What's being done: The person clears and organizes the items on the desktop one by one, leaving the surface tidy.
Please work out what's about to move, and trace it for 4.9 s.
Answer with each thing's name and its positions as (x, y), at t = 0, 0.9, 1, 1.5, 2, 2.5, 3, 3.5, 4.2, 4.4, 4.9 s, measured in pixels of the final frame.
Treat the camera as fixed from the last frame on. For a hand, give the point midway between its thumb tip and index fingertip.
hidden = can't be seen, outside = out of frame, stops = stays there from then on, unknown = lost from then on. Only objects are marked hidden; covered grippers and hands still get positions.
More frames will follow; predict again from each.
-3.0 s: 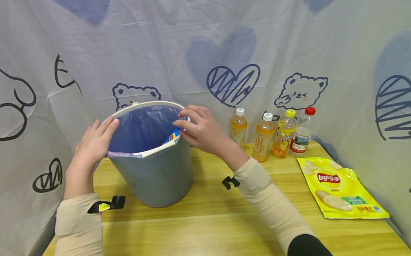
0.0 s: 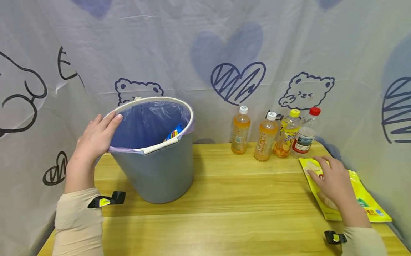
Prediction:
yellow Lay's chip bag: (344, 190) (344, 190) (344, 190) (338, 189) (332, 189) (332, 188) (331, 190) (330, 191) (326, 187) (326, 188) (321, 181)
right hand: (304, 163) (335, 176) (336, 178) (324, 183) (316, 182) (324, 184) (326, 183) (325, 180) (329, 170) (330, 168) (325, 161)

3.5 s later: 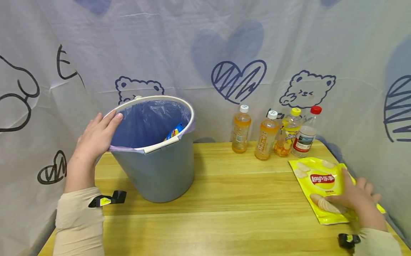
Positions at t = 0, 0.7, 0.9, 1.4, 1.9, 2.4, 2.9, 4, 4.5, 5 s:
yellow Lay's chip bag: (331, 190) (327, 185) (327, 187) (322, 180) (310, 171) (293, 161) (273, 148) (247, 121) (245, 110) (242, 97)
right hand: (326, 179) (330, 169) (331, 167) (327, 160) (314, 152) (297, 144) (285, 137) (271, 117) (269, 109) (267, 99)

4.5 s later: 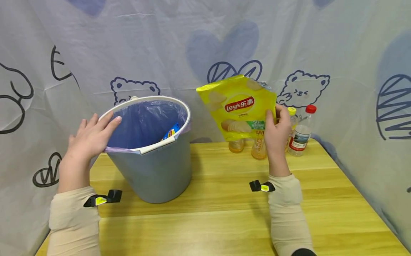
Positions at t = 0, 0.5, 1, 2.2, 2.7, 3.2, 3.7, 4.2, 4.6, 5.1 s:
yellow Lay's chip bag: (240, 110) (238, 97) (230, 79) (181, 94) (179, 119) (161, 125) (164, 121) (182, 115) (174, 115) (179, 110)
right hand: (265, 109) (263, 99) (254, 86) (215, 85) (202, 94) (188, 103) (195, 97) (201, 97) (184, 108) (171, 121)

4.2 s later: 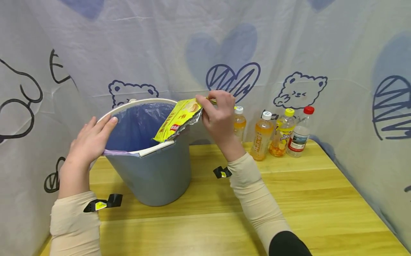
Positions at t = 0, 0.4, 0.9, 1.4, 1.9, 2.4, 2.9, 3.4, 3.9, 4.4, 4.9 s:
yellow Lay's chip bag: (181, 118) (173, 118) (178, 113) (160, 138) stops
right hand: (200, 101) (183, 112) (171, 125) (168, 129) (181, 128) (198, 137) (219, 142) (244, 141) (259, 135) (262, 126) (257, 122)

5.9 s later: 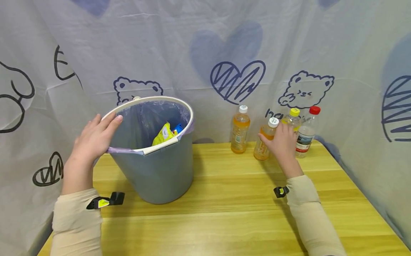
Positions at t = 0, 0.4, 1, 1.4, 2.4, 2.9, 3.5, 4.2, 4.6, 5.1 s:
orange bottle with white cap: (265, 140) (263, 143) (254, 143) (248, 138) (229, 120) (217, 114) (205, 111) (186, 113) (164, 129) hidden
right hand: (264, 130) (260, 135) (250, 135) (244, 132) (227, 119) (219, 119) (211, 120) (199, 115) (191, 121) (199, 126)

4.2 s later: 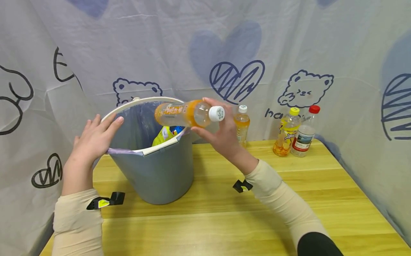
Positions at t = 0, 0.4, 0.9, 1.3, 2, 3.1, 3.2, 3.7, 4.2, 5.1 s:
orange bottle with white cap: (185, 114) (163, 130) hidden hidden hidden hidden hidden hidden hidden hidden
orange bottle with white cap: (241, 128) (241, 128) (241, 128) (241, 128) (241, 128) (241, 128) (241, 128) (239, 129) (238, 129) (235, 137)
right hand: (199, 115) (191, 121) (199, 126) (211, 130) (231, 132) (242, 124) (242, 123) (238, 118) (237, 119) (232, 133)

